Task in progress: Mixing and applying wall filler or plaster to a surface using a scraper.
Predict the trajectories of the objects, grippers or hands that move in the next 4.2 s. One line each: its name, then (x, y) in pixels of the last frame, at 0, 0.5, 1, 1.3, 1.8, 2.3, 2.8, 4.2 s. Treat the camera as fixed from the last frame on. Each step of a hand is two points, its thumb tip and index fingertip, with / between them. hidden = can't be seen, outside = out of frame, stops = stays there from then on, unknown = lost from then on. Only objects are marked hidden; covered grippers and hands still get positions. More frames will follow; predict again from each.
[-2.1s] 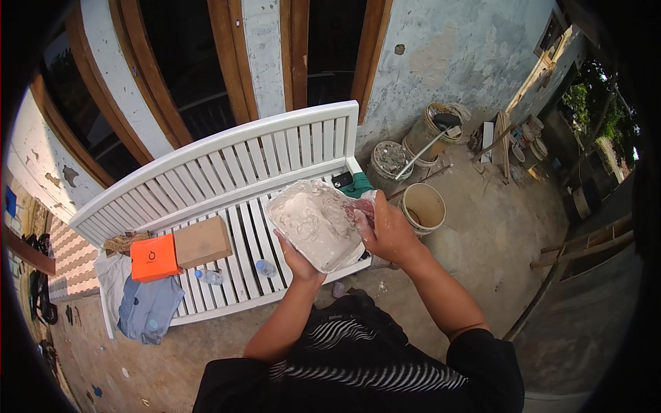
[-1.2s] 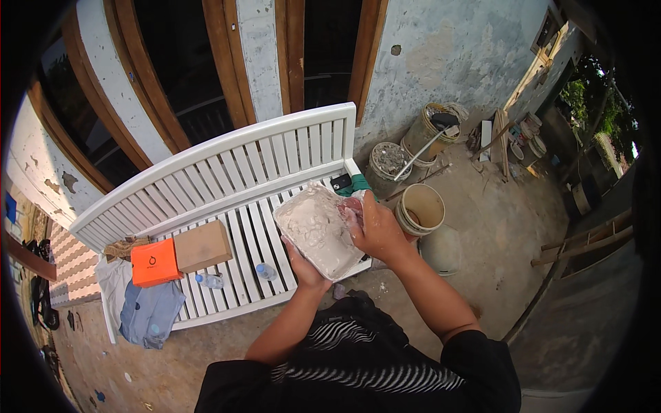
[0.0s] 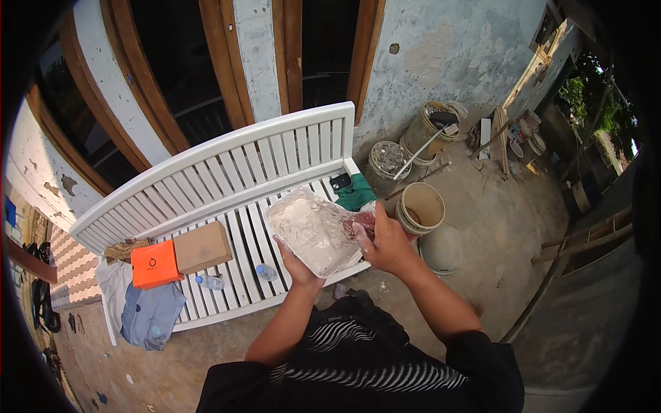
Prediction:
rectangular plastic tub of white filler: (314, 231) (330, 242) (312, 233) (317, 238) (308, 236) (313, 238) (306, 229) (341, 227)
red plastic scraper: (350, 220) (330, 197) (319, 236) (337, 193) (326, 210) (324, 201) (305, 227) (367, 238)
left hand: (277, 235)/(300, 212) (295, 233)/(324, 214) (286, 230)/(311, 213) (280, 230)/(306, 212) (277, 231)/(299, 211) (279, 231)/(302, 213) (279, 227)/(298, 210) (315, 221)/(340, 207)
right hand: (355, 227)/(365, 211) (338, 212)/(350, 196) (327, 243)/(338, 219) (344, 205)/(357, 185) (330, 218)/(346, 197) (330, 219)/(333, 202) (318, 241)/(321, 222) (370, 247)/(373, 229)

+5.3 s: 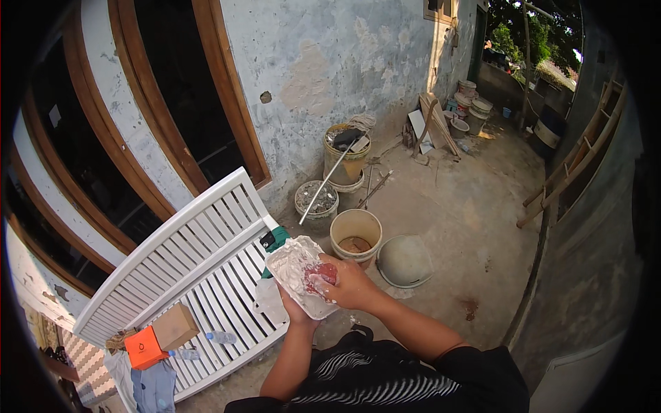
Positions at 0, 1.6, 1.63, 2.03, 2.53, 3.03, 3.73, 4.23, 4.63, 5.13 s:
rectangular plastic tub of white filler: (303, 275) (344, 260) (350, 260) (410, 270) (426, 243) (425, 215) (424, 199) (486, 208) (508, 208) (520, 194)
red plastic scraper: (314, 274) (346, 281) (353, 280) (427, 248) (425, 226) (448, 193) (441, 183) (498, 197) (519, 199) (535, 187)
left hand: (276, 278)/(296, 257) (315, 263)/(340, 249) (321, 263)/(346, 248) (388, 253)/(412, 248) (409, 228)/(430, 229) (407, 197)/(431, 201) (407, 187)/(427, 187) (472, 197)/(486, 200) (500, 200)/(510, 201) (510, 183)/(521, 185)
right hand: (316, 280)/(317, 267) (351, 283)/(354, 276) (358, 283)/(362, 277) (428, 256)/(428, 250) (433, 234)/(429, 227) (448, 196)/(449, 192) (439, 186)/(441, 185) (499, 197)/(499, 198) (521, 203)/(519, 199) (537, 188)/(536, 189)

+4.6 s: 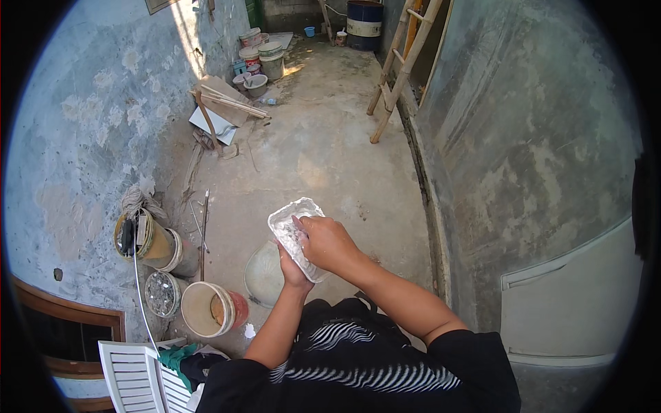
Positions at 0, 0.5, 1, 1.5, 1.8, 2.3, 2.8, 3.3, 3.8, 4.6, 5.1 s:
rectangular plastic tub of white filler: (299, 235) (309, 194) (255, 130) (210, 129) (199, 117) (184, 122) (152, 133) (127, 159) (127, 155) (124, 149) (122, 147)
red plastic scraper: (297, 229) (329, 168) (250, 128) (204, 100) (196, 106) (180, 97) (151, 118) (126, 135) (125, 143) (124, 130) (126, 120)
left hand: (276, 239)/(297, 219) (281, 193)/(305, 174) (235, 142)/(254, 126) (188, 142)/(201, 123) (185, 130)/(195, 117) (169, 132)/(175, 122) (143, 144)/(149, 136) (119, 171)/(120, 162) (121, 165)/(127, 157) (119, 155)/(120, 154) (116, 154)/(116, 153)
right hand: (303, 236)/(301, 226) (331, 171)/(333, 168) (251, 127)/(254, 127) (207, 100)/(207, 97) (198, 105)/(198, 102) (181, 96)/(179, 96) (152, 117)/(152, 117) (127, 133)/(125, 134) (126, 141)/(126, 141) (125, 128)/(124, 129) (126, 120)/(126, 121)

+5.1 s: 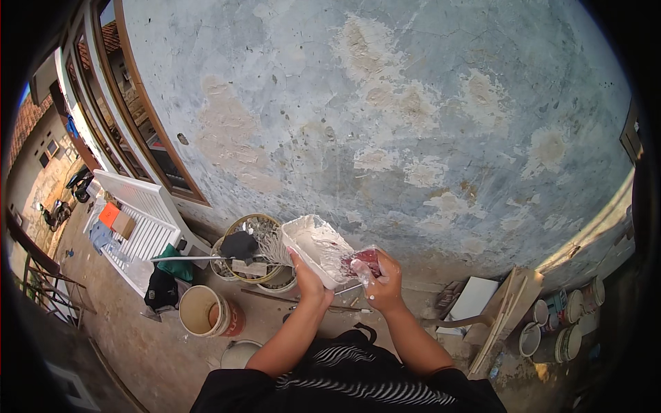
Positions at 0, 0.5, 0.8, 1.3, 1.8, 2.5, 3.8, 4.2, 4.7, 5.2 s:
rectangular plastic tub of white filler: (317, 251) (327, 246) (327, 248) (328, 259) (318, 259) (319, 259) (323, 248) (321, 244) (335, 258) (323, 254)
red plastic scraper: (356, 262) (367, 233) (366, 233) (372, 220) (386, 203) (372, 237) (371, 244) (373, 252) (379, 237) (395, 225)
left hand: (287, 249)/(310, 234) (289, 241)/(320, 222) (290, 244)/(320, 226) (290, 254)/(319, 237) (286, 254)/(316, 236) (289, 251)/(326, 238) (291, 246)/(320, 227) (288, 247)/(317, 223) (298, 253)/(326, 238) (298, 247)/(326, 235)
right hand: (351, 266)/(353, 264) (380, 231)/(378, 228) (375, 229)/(374, 227) (384, 219)/(380, 208) (403, 201)/(402, 194) (383, 226)/(376, 223) (386, 233)/(382, 228) (382, 244)/(379, 238) (387, 233)/(383, 228) (408, 222)/(402, 214)

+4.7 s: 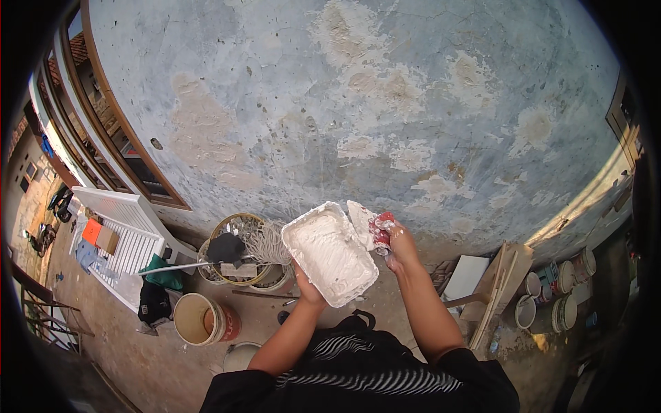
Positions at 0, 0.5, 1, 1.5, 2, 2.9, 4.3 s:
rectangular plastic tub of white filler: (329, 254) (316, 251) (303, 254) (314, 256) (326, 254) (312, 234) (321, 253)
red plastic scraper: (372, 227) (388, 214) (375, 219) (370, 202) (351, 228) (343, 254) (351, 212)
left hand: (291, 253)/(318, 233) (290, 246)/(317, 230) (279, 249)/(310, 232) (274, 248)/(308, 229) (289, 240)/(323, 230) (287, 231)/(299, 221) (283, 241)/(315, 227)
right hand: (380, 223)/(375, 218) (401, 210)/(395, 202) (393, 211)/(390, 201) (387, 199)/(384, 194) (369, 239)/(363, 232) (345, 255)/(343, 249) (364, 219)/(365, 214)

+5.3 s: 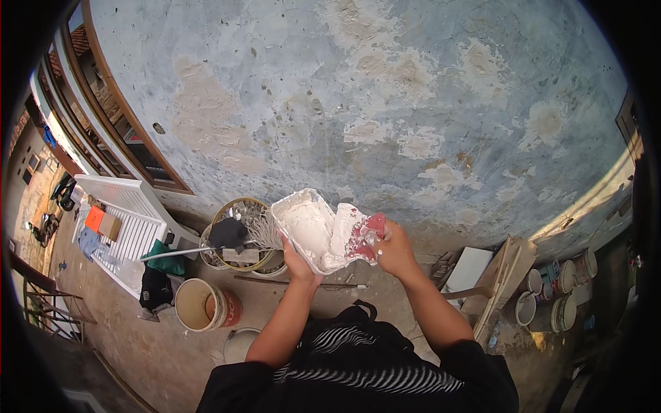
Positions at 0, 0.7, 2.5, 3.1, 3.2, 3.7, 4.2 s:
rectangular plastic tub of white filler: (312, 231) (323, 233) hidden (306, 233) (309, 235) (323, 241) (323, 240)
red plastic scraper: (356, 234) (333, 237) (356, 218) (345, 211) (343, 215) (348, 211) (356, 225)
left hand: (280, 230)/(302, 211) (291, 227)/(319, 214) unknown
right hand: (368, 234)/(364, 231) (343, 243)/(345, 233) (365, 221)/(362, 223) (354, 214)/(353, 215) (353, 220)/(353, 220) (358, 220)/(361, 219) (366, 236)/(369, 232)

